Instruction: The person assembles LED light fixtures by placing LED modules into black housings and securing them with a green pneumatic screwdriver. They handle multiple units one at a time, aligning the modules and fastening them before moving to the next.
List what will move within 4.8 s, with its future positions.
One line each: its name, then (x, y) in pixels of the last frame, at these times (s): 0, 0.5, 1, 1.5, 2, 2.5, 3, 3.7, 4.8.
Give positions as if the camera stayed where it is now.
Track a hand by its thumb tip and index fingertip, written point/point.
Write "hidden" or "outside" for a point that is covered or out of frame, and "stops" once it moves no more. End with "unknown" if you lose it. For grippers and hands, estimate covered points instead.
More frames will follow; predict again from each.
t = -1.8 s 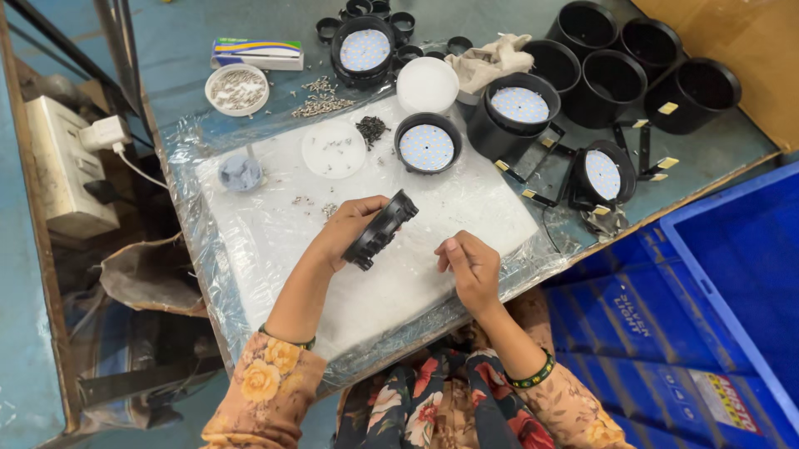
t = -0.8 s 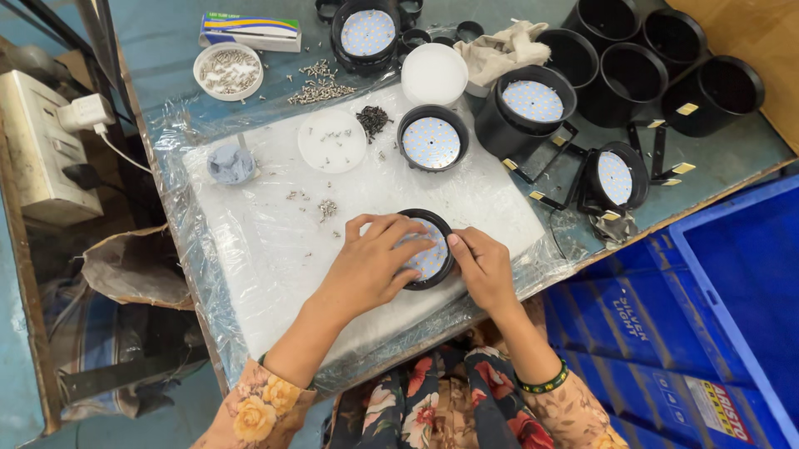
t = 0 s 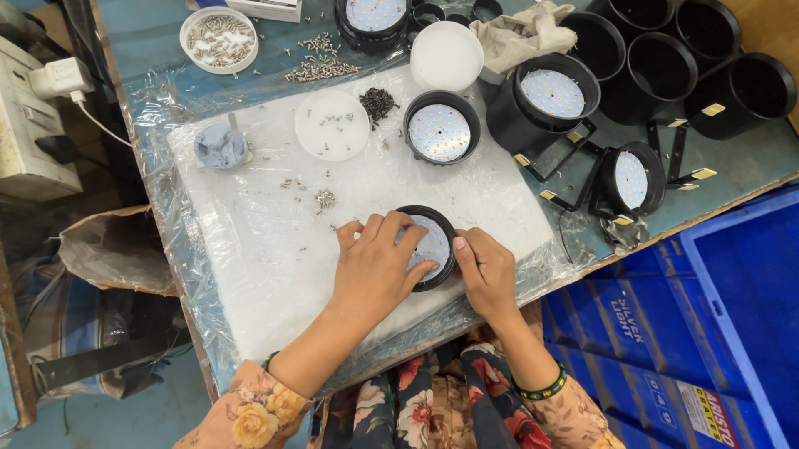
round black housing with LED module: (422, 247) (420, 249) (419, 249) (419, 252) (418, 254) (418, 253) (416, 252) (417, 254) (418, 267)
left hand: (433, 267)/(421, 235) (436, 266)/(419, 233) (426, 274)/(423, 237) (422, 275)/(424, 239) (419, 278)/(425, 240) (422, 274)/(422, 240) (423, 271)/(422, 237) (423, 276)/(423, 241) (401, 252)/(411, 224)
right hand: (460, 235)/(450, 234) (460, 237)/(452, 234) (457, 239)/(451, 235) (458, 241)/(449, 231) (455, 241)/(448, 232) (454, 241)/(447, 232) (455, 241)/(447, 232) (455, 242)/(448, 232) (446, 265)/(448, 246)

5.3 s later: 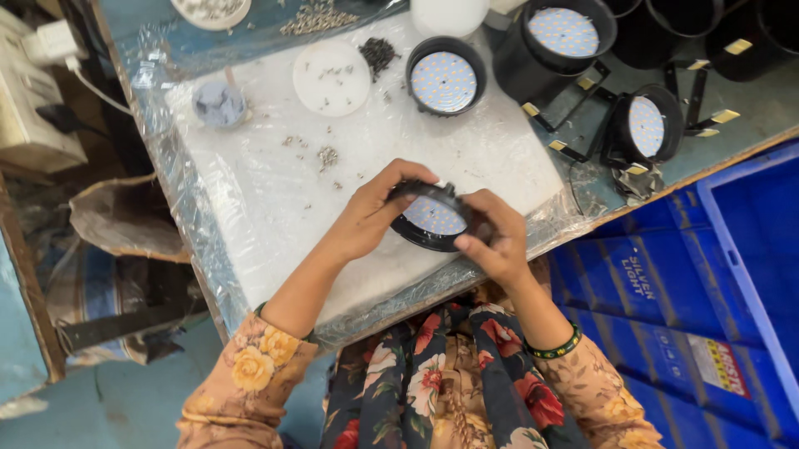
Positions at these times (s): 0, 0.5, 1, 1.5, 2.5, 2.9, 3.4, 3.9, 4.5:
round black housing with LED module: (431, 216) (442, 222) (444, 200) (448, 196) stops
left hand: (414, 199)/(430, 181) (407, 202)/(421, 190) (443, 206)/(426, 142) (453, 219)/(456, 182) stops
right hand: (457, 240)/(462, 204) (440, 259)/(459, 209) (468, 216)/(472, 181) (479, 202)/(476, 177) stops

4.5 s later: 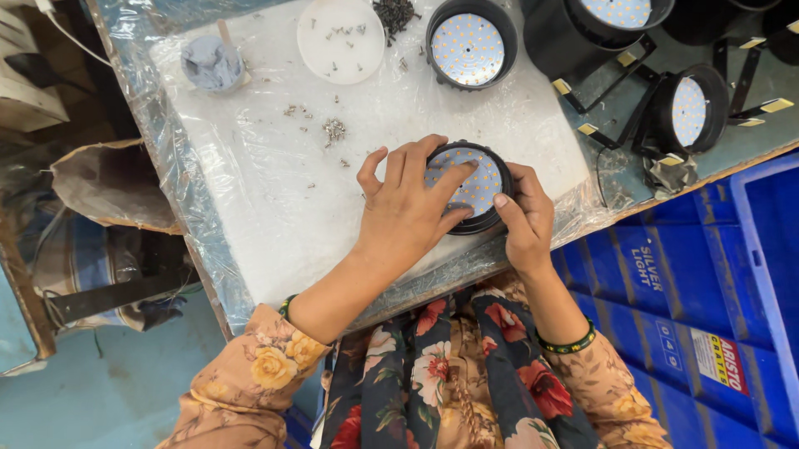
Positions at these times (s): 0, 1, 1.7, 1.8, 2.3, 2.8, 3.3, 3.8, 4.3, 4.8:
round black housing with LED module: (466, 187) (467, 187) (465, 186) (465, 186) (456, 171) (454, 177) (454, 176) (453, 177) (449, 177) (435, 162)
left hand: (467, 214)/(470, 167) (462, 216)/(473, 169) (463, 215)/(474, 169) (462, 217)/(472, 169) (429, 169)/(437, 127) (429, 175)/(437, 132) (428, 173)/(436, 129) (427, 172)/(436, 128) (425, 176)/(431, 133) (343, 154)/(319, 127)
right hand: (499, 196)/(496, 169) (501, 199)/(498, 171) (501, 195)/(497, 170) (499, 191)/(495, 166) (492, 168)/(480, 160) (478, 176)/(479, 160) (478, 175)/(478, 159) (477, 176)/(478, 160) (474, 176)/(476, 157) (481, 137)/(494, 98)

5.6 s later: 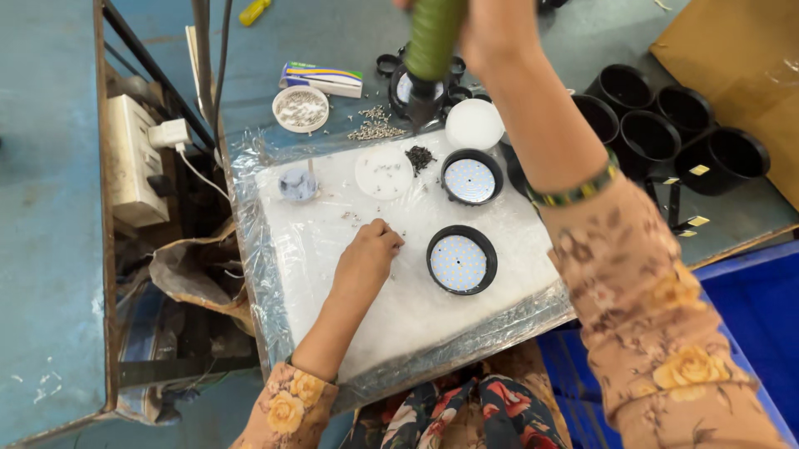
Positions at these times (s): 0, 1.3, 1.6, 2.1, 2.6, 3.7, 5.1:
green pneumatic screwdriver: (434, 31) (604, 126) (603, 127) (602, 127) (560, 146) (500, 172) (480, 173)
left hand: (396, 251)/(399, 245) (450, 234)/(456, 235) (448, 233)/(455, 233) (448, 233)/(456, 234) (442, 246)/(442, 240) (416, 248)/(422, 247) (425, 240)/(419, 238)
right hand: outside (641, 164)/(546, 126) (640, 167)/(549, 127) (640, 170)/(548, 129) (587, 186)/(517, 146) (512, 204)/(469, 169) (491, 203)/(445, 181)

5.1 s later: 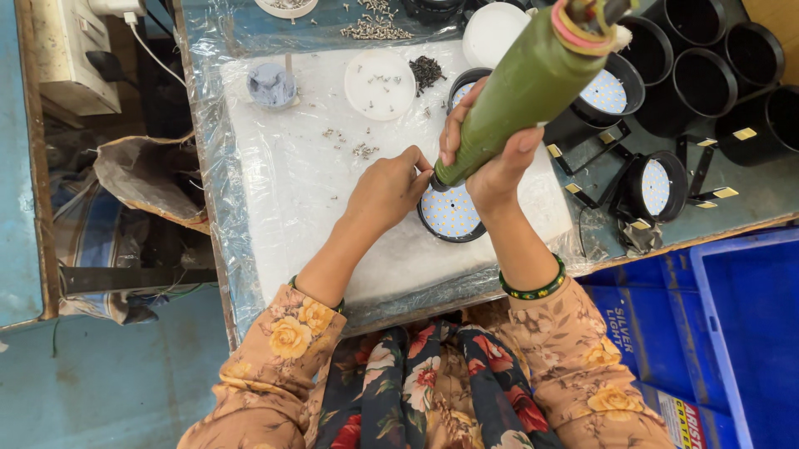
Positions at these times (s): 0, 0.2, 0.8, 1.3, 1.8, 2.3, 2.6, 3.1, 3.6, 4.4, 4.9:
green pneumatic screwdriver: (524, 97) (527, 96) (629, 55) (684, 81) (679, 86) (672, 84) (668, 106) (619, 157) (613, 155) (618, 139) (677, 118)
left hand: (429, 175)/(423, 171) (431, 173)/(424, 170) (375, 170)/(370, 161) (443, 188)/(447, 185) (445, 190)/(449, 188) (447, 189)/(450, 190) (459, 197)/(458, 192) (454, 215)/(467, 212) (453, 265)/(464, 206) (461, 255)/(462, 210) (375, 190)/(382, 178)
right hand: (536, 141)/(470, 103) (539, 139)/(473, 101) (678, 111)/(557, 71) (708, 157)/(578, 97) (714, 156)/(581, 93) (704, 161)/(574, 99) (687, 180)/(577, 114) (625, 207)/(557, 144) (630, 204)/(551, 153) (640, 194)/(550, 143) (718, 183)/(591, 131)

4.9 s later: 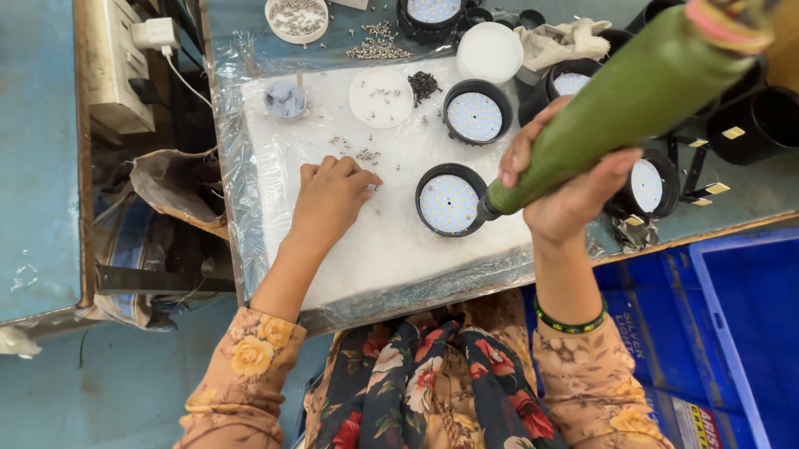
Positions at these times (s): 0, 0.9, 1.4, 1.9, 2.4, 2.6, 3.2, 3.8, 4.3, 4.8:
green pneumatic screwdriver: (612, 110) (632, 79) (626, 78) (577, 102) (570, 100) (567, 95) (558, 102) (603, 89) (634, 92) (638, 86)
small silver screw: hidden hidden hidden hidden hidden hidden hidden hidden (448, 189) (466, 204)
left hand: (369, 196)/(375, 184) (463, 195)/(465, 178) (462, 193)/(456, 168) (448, 186)/(461, 161) (449, 186)/(464, 164) (442, 191)/(445, 166) (443, 180)/(445, 166) (382, 183)/(378, 180) (438, 192)/(443, 190) (458, 205)/(461, 200)
right hand: (646, 163)/(546, 127) (676, 131)/(558, 92) (647, 143)/(547, 101) (591, 145)/(525, 107) (585, 144)/(522, 105) (579, 142)/(515, 111) (581, 138)/(510, 112) (648, 135)/(537, 108) (669, 148)/(551, 114) (684, 143)/(557, 103)

